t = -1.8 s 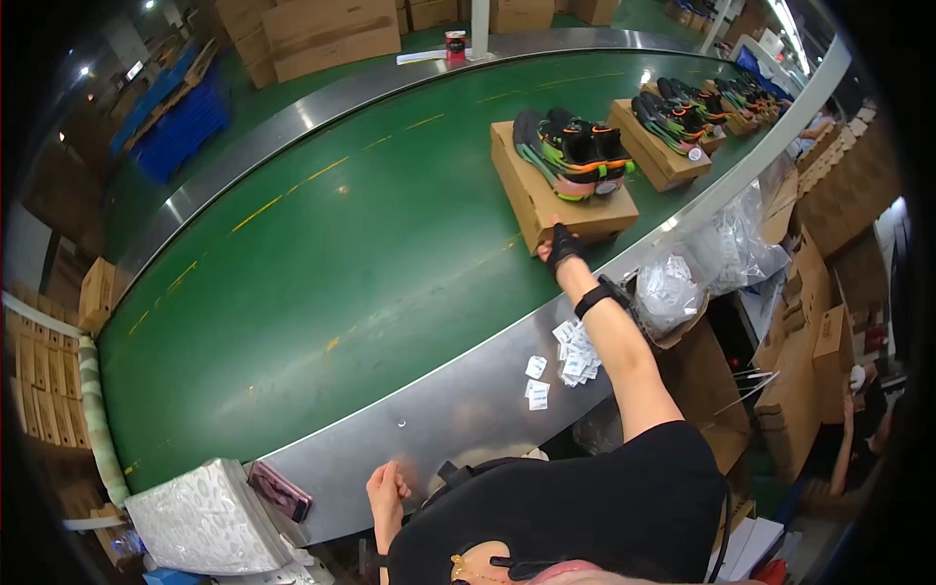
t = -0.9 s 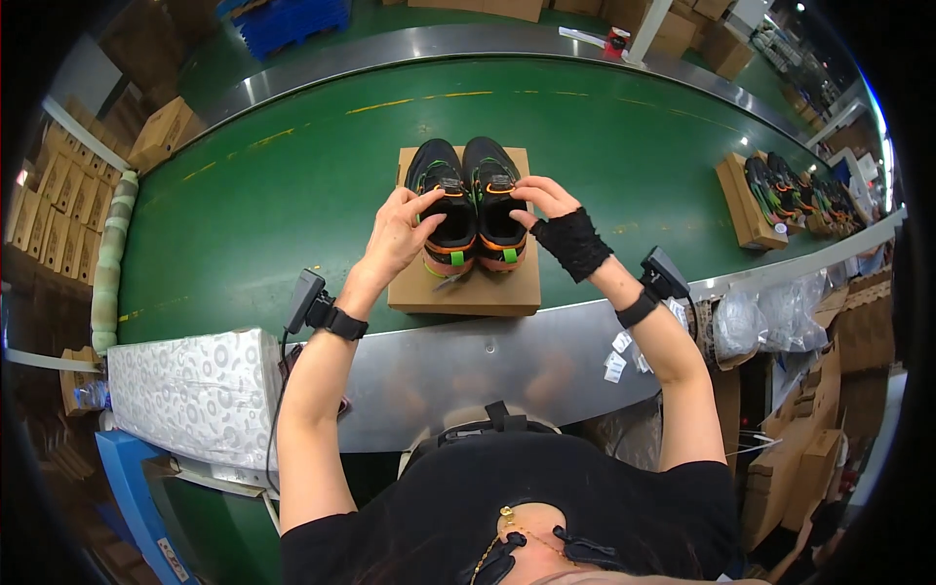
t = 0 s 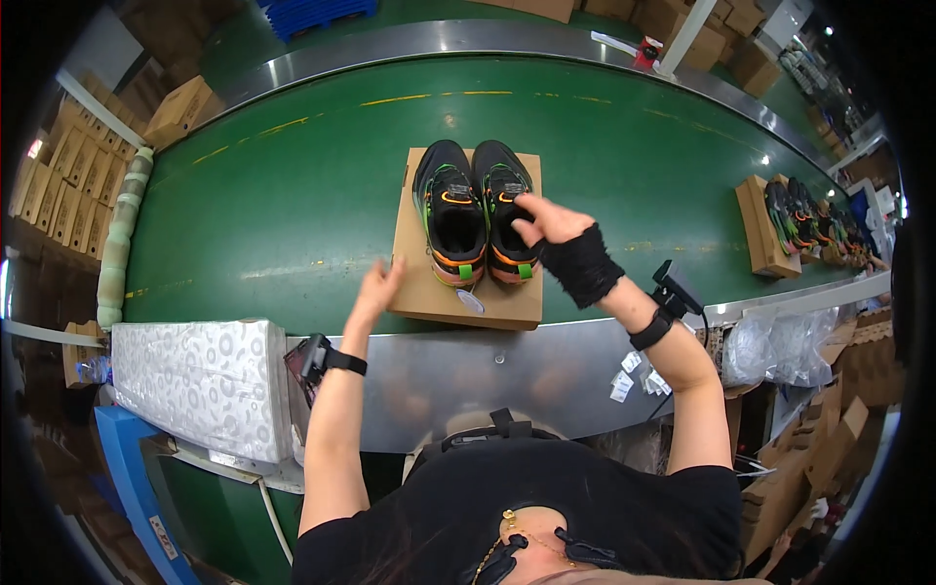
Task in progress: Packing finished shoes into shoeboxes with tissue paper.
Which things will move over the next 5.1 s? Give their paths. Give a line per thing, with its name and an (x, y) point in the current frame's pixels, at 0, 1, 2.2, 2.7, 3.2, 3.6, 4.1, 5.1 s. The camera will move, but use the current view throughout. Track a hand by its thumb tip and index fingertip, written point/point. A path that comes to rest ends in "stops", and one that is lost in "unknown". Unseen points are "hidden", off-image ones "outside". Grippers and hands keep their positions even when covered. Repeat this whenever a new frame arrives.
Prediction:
brown cardboard shoebox: (468, 249) (471, 207) (518, 200) (518, 200) (518, 200) (518, 200) (518, 200) (497, 252)
black, green and orange sneaker: (450, 211) (644, 240) (626, 281) (626, 281) (626, 281) (626, 281) (626, 281) (613, 259)
black, green and orange sneaker: (506, 209) (660, 215) (643, 261) stops
small white desiccant packet: hidden hidden (640, 374) (627, 353) (490, 245) (443, 283) hidden hidden
small white desiccant packet: (620, 389) (620, 389) (626, 387) (604, 370) (490, 263) (453, 288) (474, 373) (474, 373)
patterned white tissue sheet: (196, 385) (196, 385) (196, 385) (201, 391) (199, 392) (152, 401) (322, 289) (524, 194)
left hand: (403, 260)/(396, 258) (481, 245)/(445, 244) (410, 313)/(405, 308) (254, 385)/(236, 380) (236, 394)/(233, 391) (134, 421)/(135, 417) (438, 210)/(433, 206) (335, 275)/(344, 282)
right hand: (518, 229)/(524, 201) (670, 238)/(676, 216) (636, 376)/(641, 366) (621, 364)/(624, 361) (501, 253)/(501, 239) (460, 275)/(454, 255) (469, 304)/(463, 255) (614, 272)/(608, 257)

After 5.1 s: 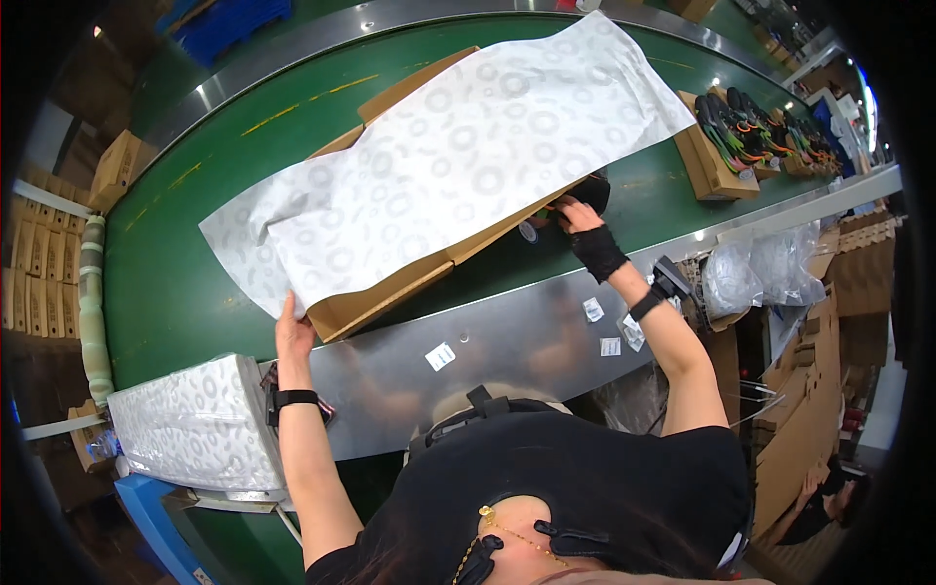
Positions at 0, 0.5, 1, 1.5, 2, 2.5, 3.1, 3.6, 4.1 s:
brown cardboard shoebox: (439, 227) (423, 211) (370, 216) (370, 216) (370, 216) (360, 183) (333, 192) stops
black, green and orange sneaker: (556, 209) (543, 216) (548, 333) (330, 241) (326, 285) stops
black, green and orange sneaker: (592, 192) (592, 192) (592, 192) (592, 192) (592, 192) (550, 186) (539, 268) (378, 324) (306, 221)
patterned white tissue sheet: (453, 161) (427, 164) (399, 174) (355, 193) (362, 174) (356, 187) (341, 197) stops
left hand: (286, 292)/(299, 295) (303, 290)/(311, 294) (297, 311)/(303, 309) (267, 299)/(273, 294) (356, 207)/(344, 205) (361, 254)/(342, 241) (459, 275)/(445, 248) (349, 274)/(348, 262) (271, 227)/(276, 238)
right hand: (565, 220)/(556, 206) (534, 199)/(536, 185) (636, 313)/(613, 294) (355, 216)/(370, 223) (454, 248)/(454, 240) (571, 206)/(581, 203) (564, 219)/(556, 200) (404, 217)/(387, 197) (444, 269)/(441, 265)

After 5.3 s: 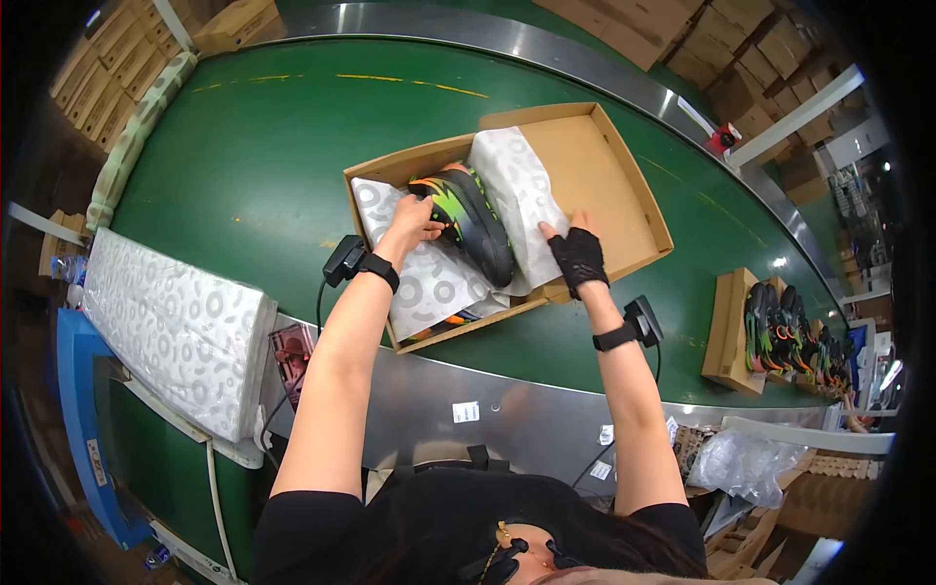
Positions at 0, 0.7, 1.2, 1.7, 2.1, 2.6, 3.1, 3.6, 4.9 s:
brown cardboard shoebox: (505, 222) (505, 222) (498, 213) (491, 258) (490, 261) (199, 390) (152, 513) hidden hidden
black, green and orange sneaker: (468, 222) (427, 199) (453, 251) hidden hidden hidden hidden hidden hidden
small white desiccant packet: (465, 412) (465, 412) (465, 412) (465, 412) (465, 412) (465, 412) (484, 414) (483, 403) hidden
patterned white tissue sheet: (497, 219) (444, 219) (425, 229) hidden hidden hidden hidden hidden hidden
brown cardboard shoebox: (730, 333) (730, 333) (730, 333) (730, 333) (730, 333) (730, 333) (730, 333) (710, 333) (551, 297)
black, green and orange sneaker: (760, 328) (760, 328) (760, 328) (760, 328) (760, 328) (760, 328) (760, 328) (735, 315) (559, 270)
black, green and orange sneaker: (791, 328) (791, 328) (791, 328) (791, 328) (791, 328) (791, 328) (791, 328) (756, 322) (615, 283)
left hand: (431, 193)/(433, 204) (430, 198)/(432, 201) (338, 237)/(363, 252) (431, 273)/(428, 276) (419, 255)/(441, 256) (171, 470)/(179, 434) (377, 414)/(386, 395) (484, 392)/(489, 392) (580, 289)/(583, 263)
right hand: (545, 231)/(578, 208) (454, 259)/(449, 216) (570, 272)/(566, 264) (561, 338)/(552, 314) (581, 341)/(565, 301) (496, 406)/(482, 384) (489, 413)/(486, 409) (674, 362)/(670, 368) (631, 288)/(639, 275)

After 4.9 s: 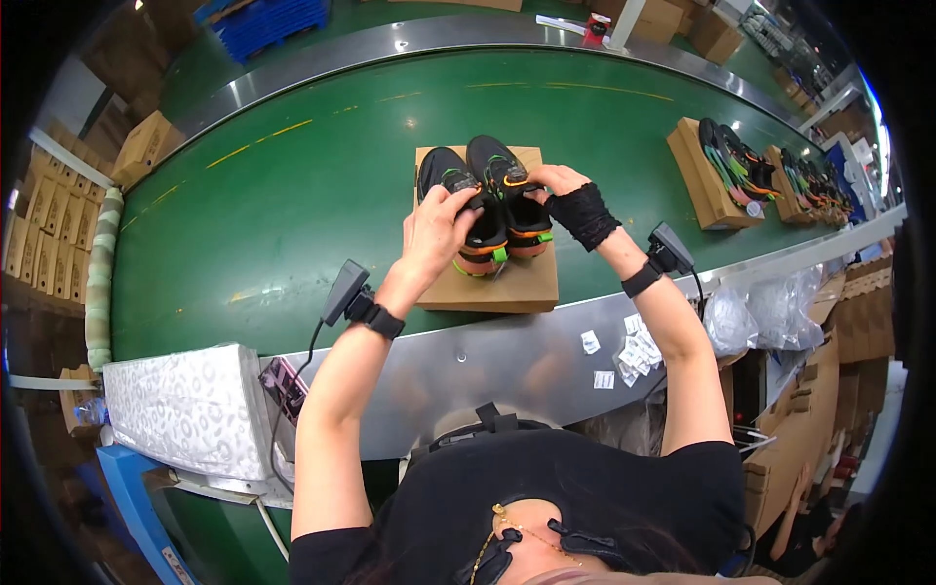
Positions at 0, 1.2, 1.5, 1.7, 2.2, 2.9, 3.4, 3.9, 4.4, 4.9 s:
brown cardboard shoebox: (486, 246) (486, 246) (473, 217) (453, 231) (463, 228) (390, 220) stops
black, green and orange sneaker: (461, 209) (310, 281) stops
black, green and orange sneaker: (509, 193) (607, 215) (553, 272) stops
patterned white tissue sheet: (183, 409) (183, 409) (183, 409) (183, 409) (183, 409) (183, 409) (194, 424) (218, 367) (429, 222) (477, 290)
left hand: (474, 213)/(466, 190) (384, 261)/(362, 257) (454, 250)/(428, 253) (448, 260)/(418, 259) (401, 282)/(373, 271) (238, 380)/(236, 373) (213, 423)/(214, 423) (212, 305)/(222, 298) (400, 282)/(369, 263) (337, 312)/(307, 326)
right hand: (532, 191)/(534, 175) (641, 222)/(638, 210) (542, 280)/(529, 235) (513, 314)/(495, 260) (557, 266)/(569, 239) (573, 297)/(563, 295) (522, 316)/(516, 311) (387, 380)/(362, 294) (625, 155)/(632, 150) (666, 211)/(662, 208)

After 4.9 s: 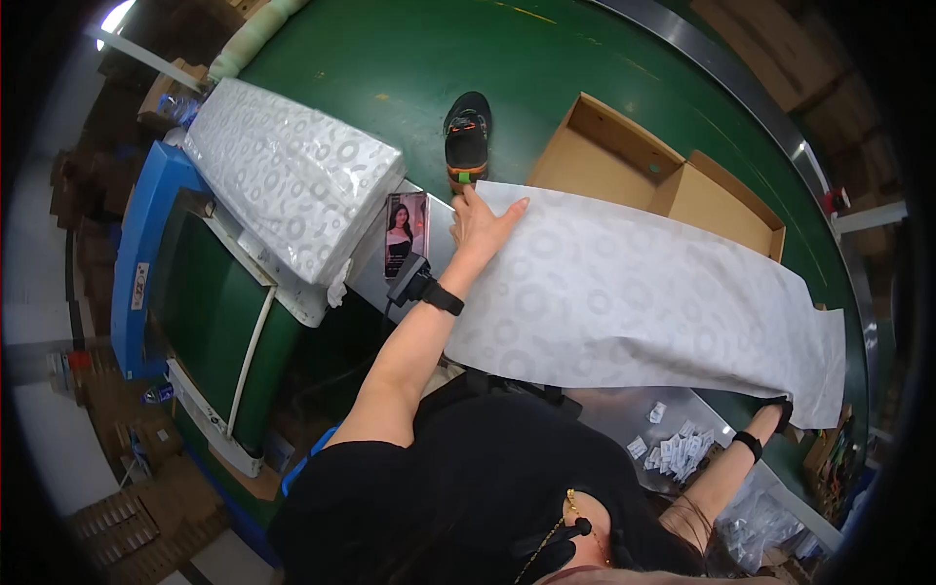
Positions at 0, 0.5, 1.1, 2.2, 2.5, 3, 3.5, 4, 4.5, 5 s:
black, green and orange sneaker: (467, 139) (467, 139) (467, 139) (497, 124) (640, 149) (604, 189) (576, 219) (555, 242) hidden hidden
black, green and orange sneaker: (701, 344) (701, 344) (701, 344) (701, 344) (701, 344) (701, 344) (701, 344) (690, 304) (710, 352) (658, 274)
patterned white tissue sheet: (643, 300) (644, 222) (643, 225) (673, 229) (647, 208) (672, 193) (659, 184) (645, 182) (656, 165) (656, 165)
left hand: (519, 206)/(475, 191) (543, 120)/(517, 117) (516, 166)/(521, 167) (555, 226)/(560, 218) (506, 165)/(509, 173) (618, 158)/(620, 167) (604, 141)/(588, 145) (580, 160)/(572, 141) (653, 253)/(659, 217) (647, 269)/(649, 233)
right hand: (777, 379)/(774, 373) (770, 342)/(768, 347) (762, 348)/(768, 358) (516, 117)/(515, 137) (687, 159)/(669, 179) (584, 194)/(583, 196) (707, 336)/(705, 337) (674, 306)/(680, 320) (717, 385)/(722, 391) (746, 311)/(758, 286)

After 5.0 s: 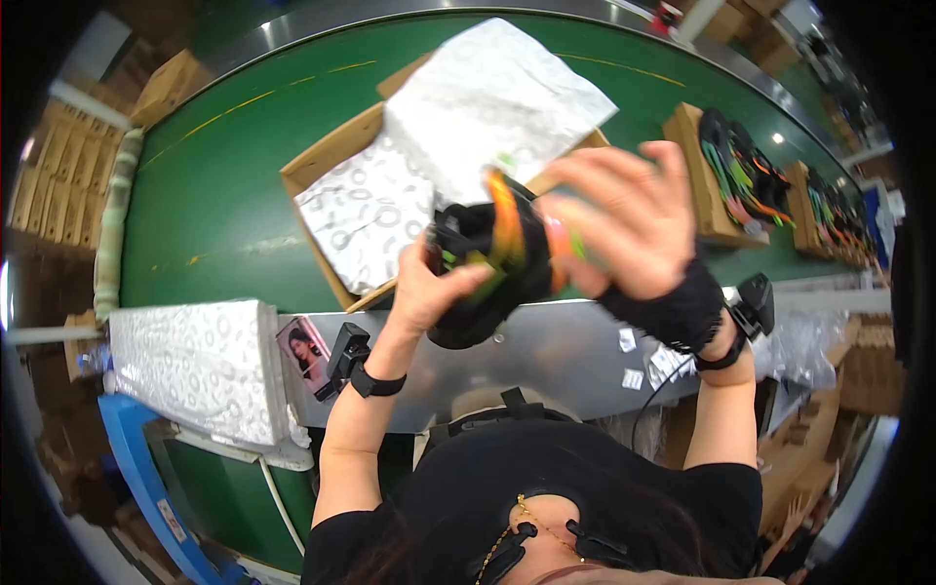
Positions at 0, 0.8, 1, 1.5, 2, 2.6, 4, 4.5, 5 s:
brown cardboard shoebox: (424, 175) (445, 161) (415, 192) (405, 211) (504, 338) (329, 395) (202, 514) hidden hidden
black, green and orange sneaker: (490, 260) (400, 185) hidden hidden hidden hidden hidden hidden hidden
brown cardboard shoebox: (702, 183) (702, 183) (702, 183) (702, 183) (702, 183) (702, 183) (702, 183) (669, 194) (532, 250)
black, green and orange sneaker: (728, 173) (728, 173) (728, 173) (728, 173) (728, 173) (728, 173) (728, 173) (700, 175) (548, 212)
black, green and orange sneaker: (758, 168) (758, 168) (758, 168) (758, 168) (758, 168) (758, 168) (758, 168) (731, 170) (600, 216)
small white desiccant packet: hidden hidden hidden hidden hidden hidden (499, 358) (426, 384) (428, 366)
left hand: (477, 264)/(464, 227) (360, 201)/(364, 199) (335, 240)/(353, 240) (363, 233)/(389, 222) (486, 373)/(461, 302) (306, 464)/(288, 423) (497, 345)/(502, 334) (419, 371)/(425, 368) (422, 349)/(428, 344)
right hand: (584, 237)/(573, 207) (511, 222)/(520, 204) (521, 244)/(499, 215) (527, 256)/(482, 229) (543, 188)/(540, 159) (480, 288)/(474, 246) (523, 344)/(523, 331) (689, 219)/(677, 228) (535, 274)/(529, 283)

